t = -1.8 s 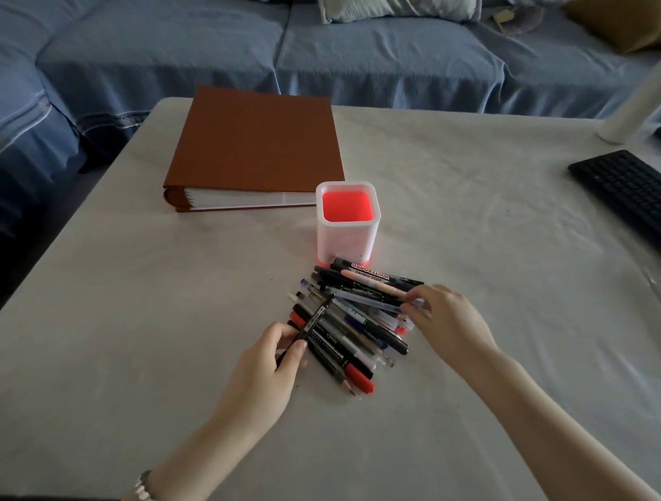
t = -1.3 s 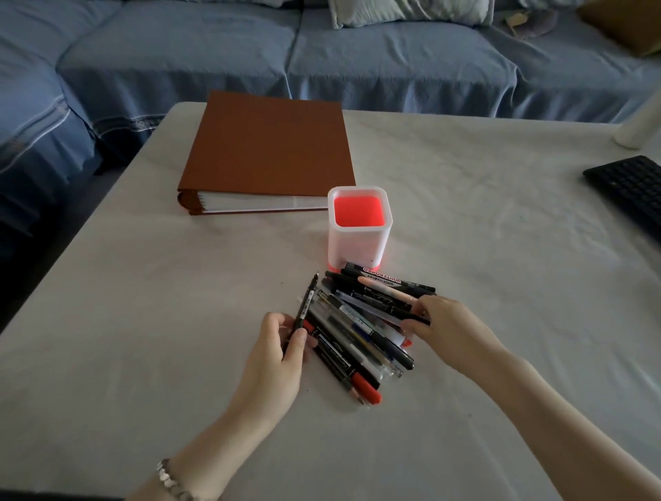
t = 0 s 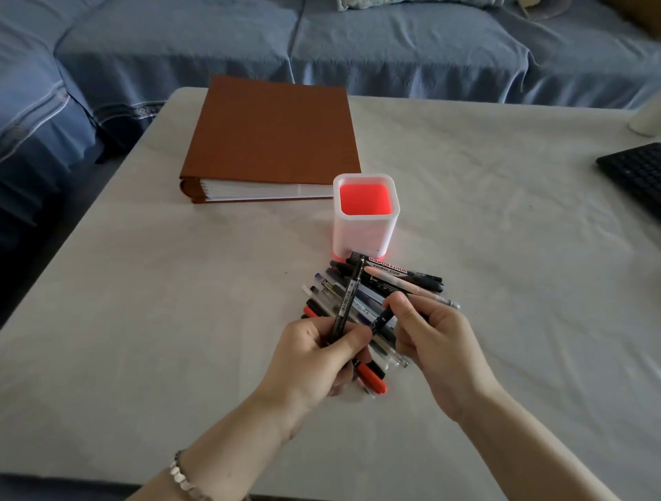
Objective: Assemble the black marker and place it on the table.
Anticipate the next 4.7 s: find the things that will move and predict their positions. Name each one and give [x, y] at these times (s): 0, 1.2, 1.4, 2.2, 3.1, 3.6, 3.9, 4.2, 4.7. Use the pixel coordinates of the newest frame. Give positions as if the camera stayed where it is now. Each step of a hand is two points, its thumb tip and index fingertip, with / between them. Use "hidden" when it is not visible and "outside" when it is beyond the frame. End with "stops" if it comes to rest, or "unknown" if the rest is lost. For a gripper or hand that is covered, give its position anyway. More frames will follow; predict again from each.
black marker with white label: [344, 310] [351, 345] [350, 342] [333, 325] [270, 322] [265, 309] [290, 273] [324, 307] [329, 305]
slim black marker: [378, 322] [368, 333] [364, 334] [369, 335] [282, 331] [281, 342] [291, 300] stops
black marker with white lettering: [374, 282] [374, 282] [374, 282] [374, 282] [373, 282] [379, 271] [343, 345] [367, 328] [376, 325]
left hand: [366, 326]/[365, 355] [359, 346]/[378, 358] [351, 344]/[365, 367] [353, 347]/[363, 345] [277, 341]/[278, 343] [273, 314]/[264, 335] [316, 262]/[318, 284] [359, 328]/[356, 347] [364, 323]/[358, 348]
right hand: [393, 292]/[387, 323] [391, 308]/[371, 321] [387, 307]/[369, 318] [400, 303]/[380, 313] [409, 286]/[395, 284] [393, 282]/[401, 294] [357, 343]/[361, 353] [389, 314]/[381, 312] [395, 295]/[390, 306]

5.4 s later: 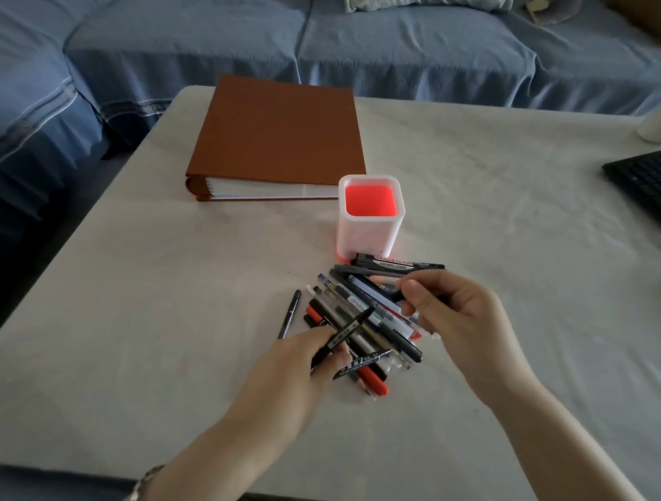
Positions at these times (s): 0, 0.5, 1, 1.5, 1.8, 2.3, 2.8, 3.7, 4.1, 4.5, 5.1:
black marker with white label: [339, 339] [352, 336] [338, 316] [307, 306] [313, 309] [319, 302] [320, 309] [282, 294] [294, 287] [312, 257] [356, 304]
black marker with white lettering: [362, 363] [368, 363] [371, 336] [361, 325] [370, 328] [379, 329] [377, 344] [322, 305] [333, 286] [342, 254] [378, 311]
slim black marker: hidden hidden hidden hidden hidden hidden hidden [425, 268] [429, 272] [439, 267] [379, 343]
small black marker cap: [398, 295] [378, 322] [363, 290] [326, 269] [334, 272] [343, 261] [339, 269] [298, 262] [310, 248] [319, 217] [367, 265]
left hand: [352, 341]/[345, 369] [364, 339]/[358, 336] [358, 321]/[350, 342] [341, 324]/[331, 341] [348, 331]/[336, 349] [359, 329]/[347, 344] [362, 341]/[338, 358] [306, 308]/[300, 323] [313, 295]/[310, 320] [329, 266]/[345, 290] [370, 318]/[368, 351]
right hand: [399, 279]/[389, 288] [375, 305]/[369, 313] [424, 265]/[401, 274] [417, 312]/[411, 304] [410, 313]/[400, 302] [407, 321]/[396, 313] [401, 335]/[392, 343] [442, 258]/[426, 259] [455, 269]/[452, 267] [458, 260]/[464, 263] [412, 287]/[397, 295]

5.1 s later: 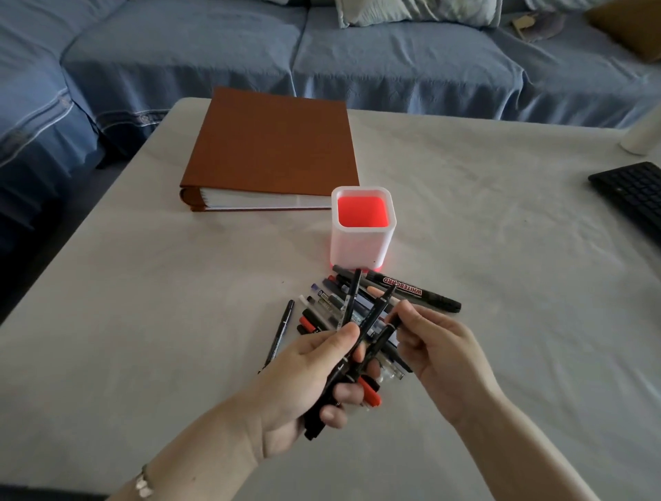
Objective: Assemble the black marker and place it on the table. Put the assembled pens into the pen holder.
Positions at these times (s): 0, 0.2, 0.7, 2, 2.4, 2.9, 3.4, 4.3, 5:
black marker with white label: [347, 315] [334, 326] [335, 330] [321, 310] [325, 313] [327, 313] [333, 297] [339, 285] [421, 221]
black marker with white lettering: [368, 322] [357, 336] [367, 339] [349, 318] [355, 324] [369, 320] [381, 324] [327, 290] [418, 226]
slim black marker: [370, 353] [357, 370] [357, 364] [354, 354] [356, 361] [359, 360] [370, 348] [321, 290] [402, 240]
small black marker cap: [357, 276] [346, 287] [352, 290] [327, 272] [334, 275] [335, 272] [341, 254] hidden hidden
left hand: [361, 329]/[359, 362] [348, 348]/[346, 383] [358, 355]/[359, 390] [343, 325]/[346, 350] [348, 335]/[349, 364] [357, 329]/[354, 360] [370, 326]/[364, 346] [351, 293]/[366, 305] [369, 261]/[352, 222]
right hand: [403, 297]/[388, 305] [444, 274]/[431, 282] [412, 286]/[411, 285] [434, 317]/[406, 302] [411, 313]/[402, 308] [401, 324]/[392, 309] [404, 311]/[402, 297] [394, 290]/[400, 276] [467, 218]/[459, 229]

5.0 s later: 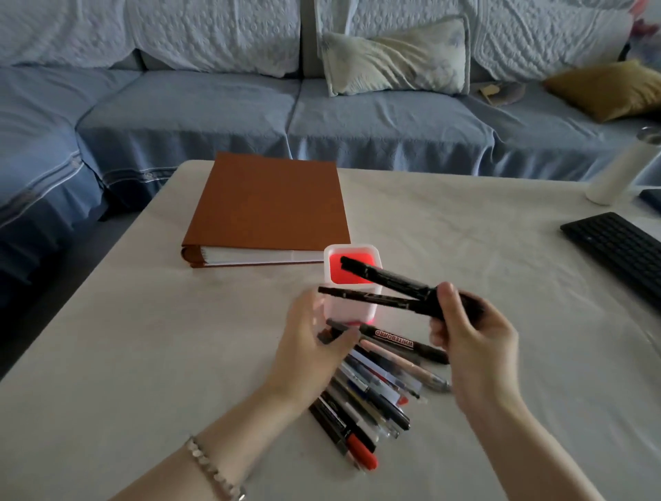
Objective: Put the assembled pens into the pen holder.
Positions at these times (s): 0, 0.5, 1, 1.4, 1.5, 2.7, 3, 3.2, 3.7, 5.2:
white and red pen holder: [351, 283] [355, 284] [293, 275] [226, 336] [229, 339] [223, 344] [229, 341] [230, 343] [232, 343] [262, 348]
black marker with white label: [403, 284] [377, 266] [236, 302] [236, 302] [236, 302] hidden hidden hidden hidden hidden
slim black marker: [264, 414] [264, 414] [264, 414] [264, 414] [264, 414] [264, 414] [264, 414] [264, 414] [263, 425] [297, 327]
black marker with white lettering: [401, 288] [377, 270] [245, 314] [245, 314] [245, 314] hidden hidden hidden hidden hidden
slim black marker: [387, 301] [379, 273] [252, 323] [252, 323] [252, 323] hidden hidden hidden hidden hidden
thick black whiteboard marker: [403, 343] [403, 343] [403, 343] [387, 340] [386, 339] [250, 294] [225, 296] [250, 300] stops
peach pen: [405, 365] [405, 365] [405, 365] [375, 356] [373, 354] [236, 307] [222, 318] [210, 323] stops
grey pen: [356, 335] [356, 335] [356, 335] [368, 334] [368, 330] [197, 303] [241, 289] stops
bunch of translucent pens: hidden [382, 363] [382, 363] [382, 363] [382, 363] [382, 363] [382, 363] [382, 363] [382, 363] [368, 345]
left hand: [359, 319]/[342, 284] [371, 299]/[335, 236] [308, 295]/[270, 224] [243, 352]/[200, 283] [246, 352]/[204, 283] [214, 303]/[210, 283] [243, 338]/[194, 274] [244, 342]/[198, 279] [240, 348]/[203, 287] [270, 348]/[240, 289]
right hand: [444, 279]/[438, 290] [373, 255]/[380, 254] [393, 351]/[395, 316] [398, 364]/[405, 349] [398, 364]/[409, 356] [267, 310]/[260, 304] [246, 285]/[242, 280] [247, 283]/[235, 280] [272, 426]/[255, 423] [366, 360]/[372, 353]

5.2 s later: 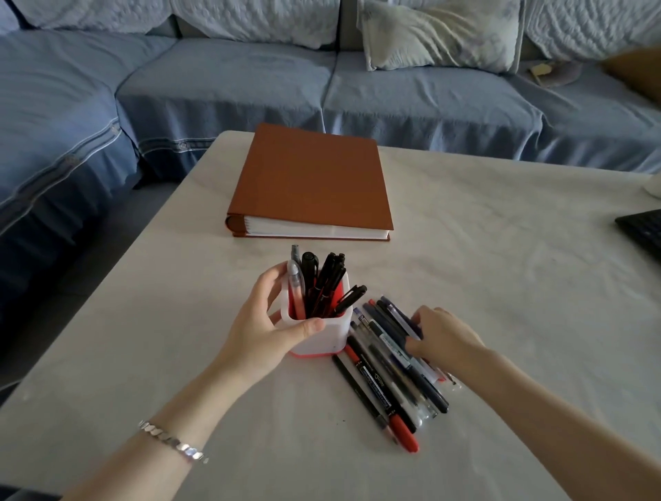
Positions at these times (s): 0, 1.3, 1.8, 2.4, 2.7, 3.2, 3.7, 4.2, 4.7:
white and red pen holder: [317, 316] [316, 317] [316, 317] [318, 312] [401, 286] [476, 325] [483, 326] [484, 327] [485, 331]
red-capped black marker: [380, 397] [380, 397] [380, 397] [380, 397] [380, 397] [390, 415] [381, 384] [498, 236] [538, 270]
black pencil: [364, 398] [364, 398] [364, 398] [364, 398] [364, 398] [385, 430] [418, 338] [455, 230] [474, 245]
bunch of translucent pens: [406, 325] [364, 296] [343, 294] [514, 314] stops
left hand: [322, 318]/[295, 257] [320, 322]/[298, 264] [320, 323]/[299, 266] [331, 324]/[303, 253] [369, 310]/[350, 235] [375, 399]/[386, 369] [359, 379]/[352, 375] [459, 244]/[477, 226] [492, 269]/[521, 243]
right hand: [406, 339]/[412, 332] [352, 296]/[347, 299] [344, 252]/[350, 254] [320, 332]/[341, 239] [396, 309]/[419, 237] [471, 338]/[502, 292] [472, 336]/[503, 284] [471, 337]/[505, 279] [470, 334]/[510, 279]

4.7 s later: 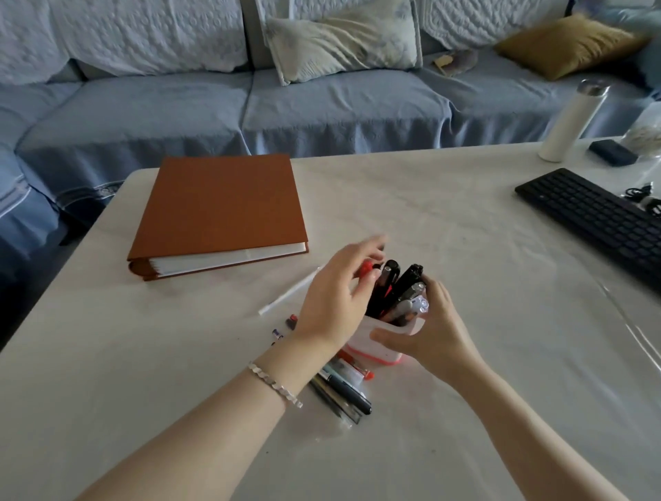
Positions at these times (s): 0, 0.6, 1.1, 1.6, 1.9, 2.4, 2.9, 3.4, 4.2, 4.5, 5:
red-capped black marker: [366, 271] [368, 285] stops
black pencil: [344, 248] [374, 257] stops
white pen: [290, 290] [305, 279] [334, 256] [359, 288] [362, 295] [362, 295] [362, 295] hidden hidden hidden hidden
blue and black pens: [339, 386] [339, 386] [339, 386] [339, 386] [341, 389] [311, 380] [269, 240] [375, 264] [364, 297] stops
teal and black pen pair: hidden hidden hidden hidden hidden hidden [306, 380] [306, 380] [302, 375] [299, 374] [286, 250]
left hand: [373, 267]/[390, 238] [286, 292]/[286, 290] [356, 270]/[351, 260] [352, 294]/[363, 261] [320, 407]/[332, 373] [311, 383]/[312, 362] [288, 248]/[288, 246] [388, 280]/[393, 263] [313, 375]/[306, 331] [294, 383]/[285, 366] [328, 251]/[333, 230]

